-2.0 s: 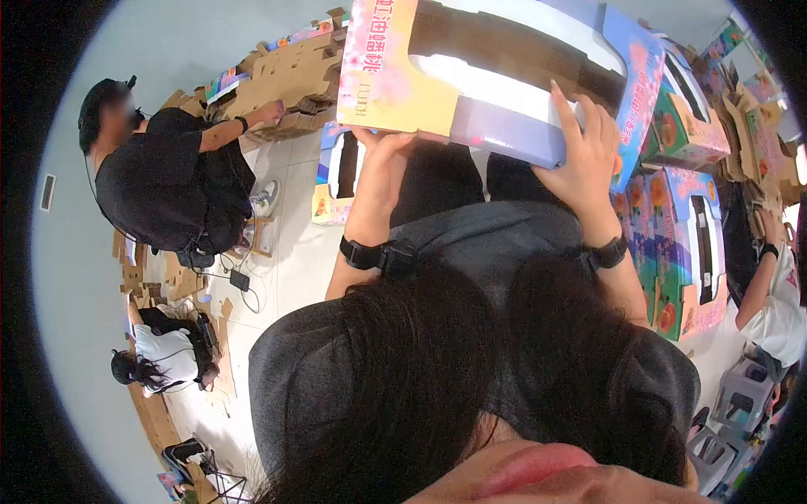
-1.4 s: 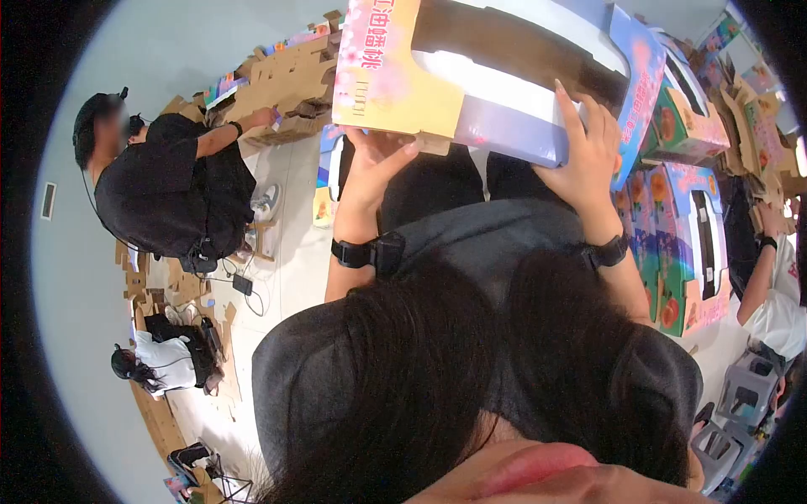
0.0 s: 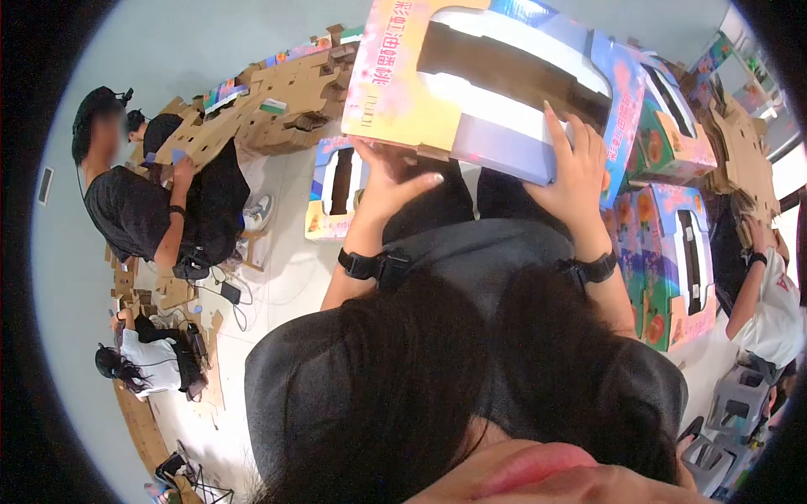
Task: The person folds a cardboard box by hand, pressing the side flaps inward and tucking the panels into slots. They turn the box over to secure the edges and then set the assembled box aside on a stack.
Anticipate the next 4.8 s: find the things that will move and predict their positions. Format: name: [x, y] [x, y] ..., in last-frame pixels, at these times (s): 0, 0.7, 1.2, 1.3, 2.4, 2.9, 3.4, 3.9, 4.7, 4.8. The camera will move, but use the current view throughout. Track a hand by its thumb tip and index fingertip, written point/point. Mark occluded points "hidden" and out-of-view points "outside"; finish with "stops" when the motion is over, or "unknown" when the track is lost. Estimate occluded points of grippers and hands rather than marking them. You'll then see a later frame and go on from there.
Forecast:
colorful peach gift box: [498, 91] [492, 87] [491, 94] [492, 95] [496, 99] [496, 99] [495, 98] [496, 109] [487, 148] [486, 148]
left hand: [436, 174]/[362, 119] [407, 138]/[366, 134] [413, 138]/[370, 139] [411, 138]/[370, 139] [415, 144]/[402, 132] [413, 145]/[410, 133] [421, 141]/[372, 140] [384, 134]/[337, 120] [220, 205]/[276, 104] [221, 218]/[265, 124]
right hand: [533, 172]/[545, 108] [510, 177]/[537, 105] [439, 165]/[461, 89] [440, 165]/[461, 91] [437, 163]/[463, 96] [436, 164]/[462, 96] [512, 187]/[511, 125] [604, 216]/[622, 170] [618, 233]/[684, 180] [630, 239]/[684, 181]

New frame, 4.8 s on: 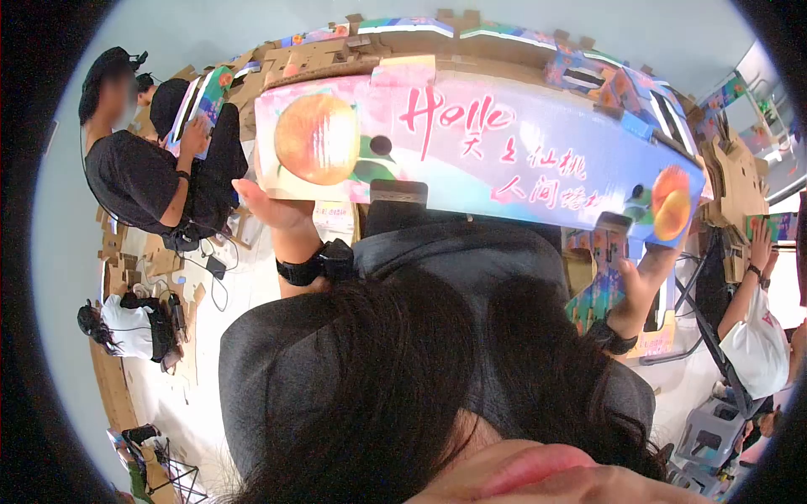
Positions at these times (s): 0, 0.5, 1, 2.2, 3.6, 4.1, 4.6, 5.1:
colorful peach gift box: [485, 149] [486, 138] [469, 182] [523, 149] [531, 137] stops
left hand: [218, 186]/[273, 100] [279, 133]/[280, 79] [367, 228]/[362, 98] [392, 145]/[390, 153] [410, 160]/[436, 151] [440, 160]/[445, 150] [463, 170]/[441, 152] [419, 177]/[417, 138]
right hand: [618, 257]/[678, 208] [615, 221]/[720, 173] [618, 246]/[636, 128] [619, 122]/[615, 80] [556, 233]/[585, 176] [533, 248]/[568, 173] [529, 249]/[566, 169] [538, 247]/[568, 168]

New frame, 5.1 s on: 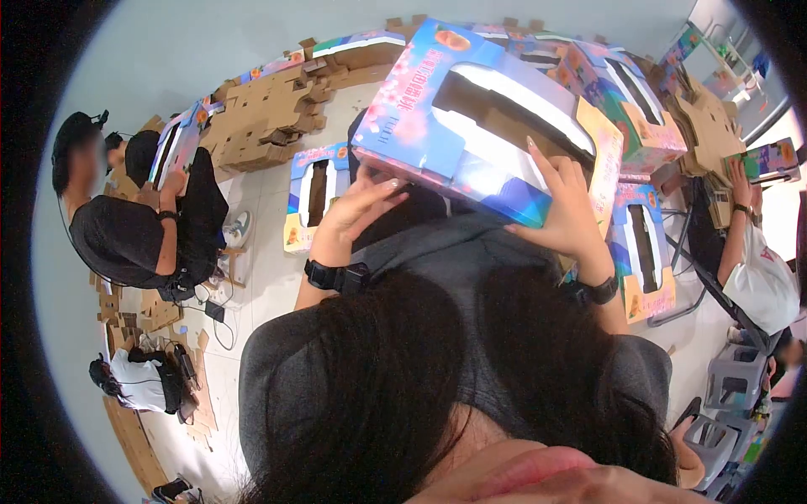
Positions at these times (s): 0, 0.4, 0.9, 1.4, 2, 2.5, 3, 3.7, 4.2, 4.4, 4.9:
colorful peach gift box: [494, 129] [611, 126] [688, 265] [655, 235] stops
colorful peach gift box: [177, 145] [177, 145] [177, 145] [177, 145] [177, 145] [177, 145] [177, 145] [307, 113] [292, 76] [250, 71] [322, 56]
left hand: [390, 182]/[383, 147] [337, 159]/[342, 139] [297, 138]/[345, 136] [304, 142]/[346, 141] [307, 144]/[342, 144] [327, 162]/[340, 147] [301, 191]/[303, 187] [332, 205]/[294, 190] [312, 170]/[287, 177] [303, 160]/[258, 162] [350, 174]/[285, 128]
right hand: [517, 227]/[530, 145] [614, 220]/[651, 163] [676, 300]/[702, 264] [641, 263]/[664, 240] [635, 266]/[659, 242] [618, 185]/[610, 163] [485, 116]/[491, 84] [491, 118]/[494, 94] [492, 112]/[495, 93] [489, 114]/[493, 86] [606, 86]/[618, 56]

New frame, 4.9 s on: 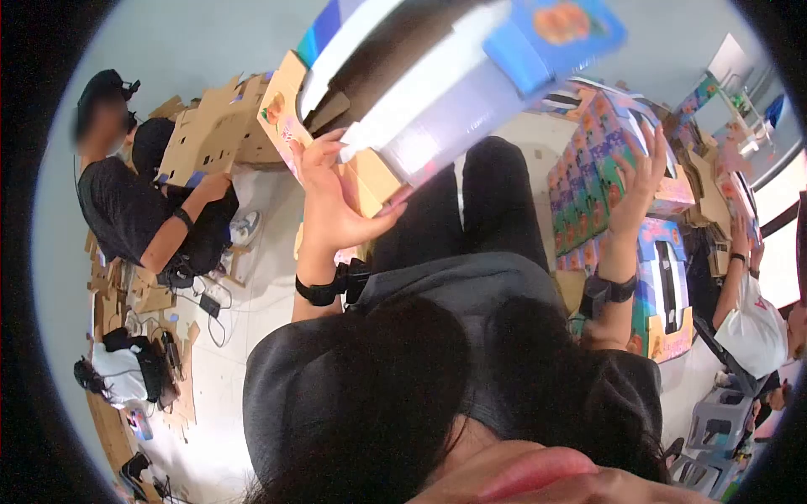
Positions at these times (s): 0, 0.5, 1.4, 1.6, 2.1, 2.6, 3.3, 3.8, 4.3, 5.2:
colorful peach gift box: [422, 88] [480, 133] [470, 162] [456, 180] [534, 153] [545, 161] [550, 196] [545, 191] [608, 145] [490, 128]
left hand: [397, 201]/[341, 144] [411, 214]/[410, 159] [416, 226]/[331, 193] [360, 203]/[273, 147] [422, 252]/[341, 137] [470, 238]/[403, 147] [468, 257]/[414, 200] [462, 246]/[406, 220] [486, 264]/[455, 196] [430, 186]/[391, 159]
right hand: [643, 155]/[655, 124] [544, 155]/[561, 125] [509, 202]/[529, 194] [511, 214]/[529, 206] [580, 159]/[598, 147] [563, 210]/[571, 175] [546, 241]/[537, 181] [527, 232]/[535, 177] [604, 190]/[586, 163] [514, 206]/[537, 142]

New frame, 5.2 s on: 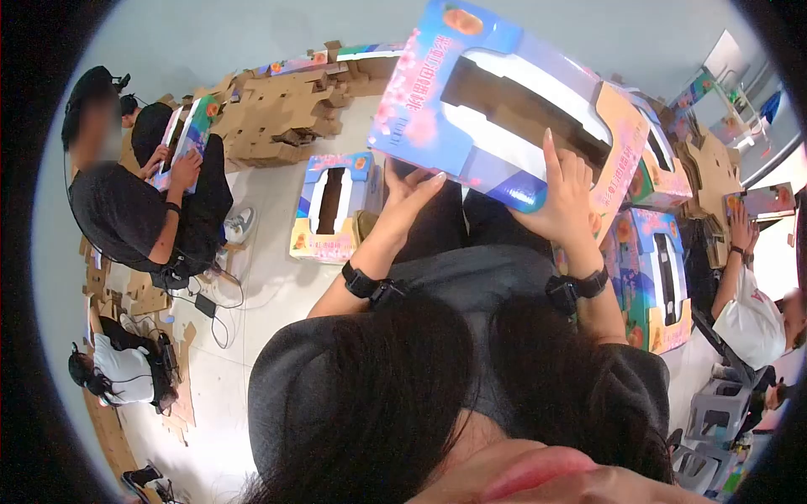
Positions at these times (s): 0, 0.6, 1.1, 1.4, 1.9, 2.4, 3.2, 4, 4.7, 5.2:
colorful peach gift box: [511, 116] [510, 129] [513, 131] [511, 131] [510, 133] [510, 135] [503, 127] [501, 126] [501, 122] [497, 118]
left hand: [433, 177]/[392, 151] [440, 185]/[435, 168] [441, 183]/[442, 171] [440, 185]/[441, 173] [443, 192]/[442, 182] [445, 195]/[444, 187] [445, 166]/[413, 159] [444, 169]/[412, 159] [425, 171]/[412, 157] [431, 184]/[432, 160]
right hand: [518, 198]/[543, 133] [488, 213]/[519, 151] [496, 204]/[521, 153] [499, 199]/[519, 154] [507, 195]/[520, 158] [507, 198]/[523, 159] [519, 213]/[542, 149] [518, 205]/[542, 146] [520, 200]/[548, 142] [532, 200]/[559, 132]

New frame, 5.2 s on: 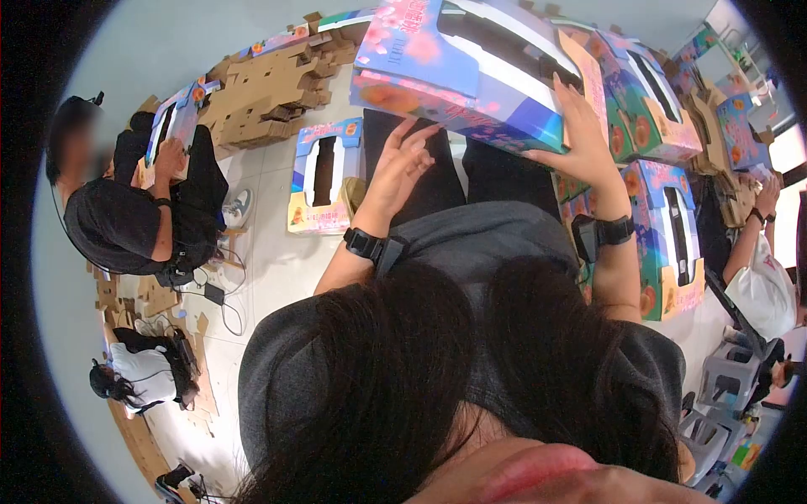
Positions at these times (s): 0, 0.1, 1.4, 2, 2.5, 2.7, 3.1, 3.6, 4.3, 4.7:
colorful peach gift box: [482, 66] [481, 66] [491, 71] [493, 74] [493, 69] [500, 76] [588, 78] [691, 217] [692, 232] [681, 227]
left hand: [416, 143]/[416, 118] [415, 144]/[416, 119] [417, 143]/[427, 122] [404, 139]/[421, 129] [399, 138]/[422, 127] [399, 139]/[423, 125] [399, 141]/[424, 121] [397, 139]/[420, 119] [395, 139]/[418, 121] [351, 138]/[371, 120]
right hand: [529, 153]/[553, 77] [527, 157]/[556, 77] [541, 162]/[557, 82] [514, 162]/[540, 82] [507, 148]/[535, 81] [508, 153]/[543, 87] [577, 166]/[624, 107] [673, 260]/[713, 227] [673, 222]/[689, 207] [517, 119]/[517, 96]

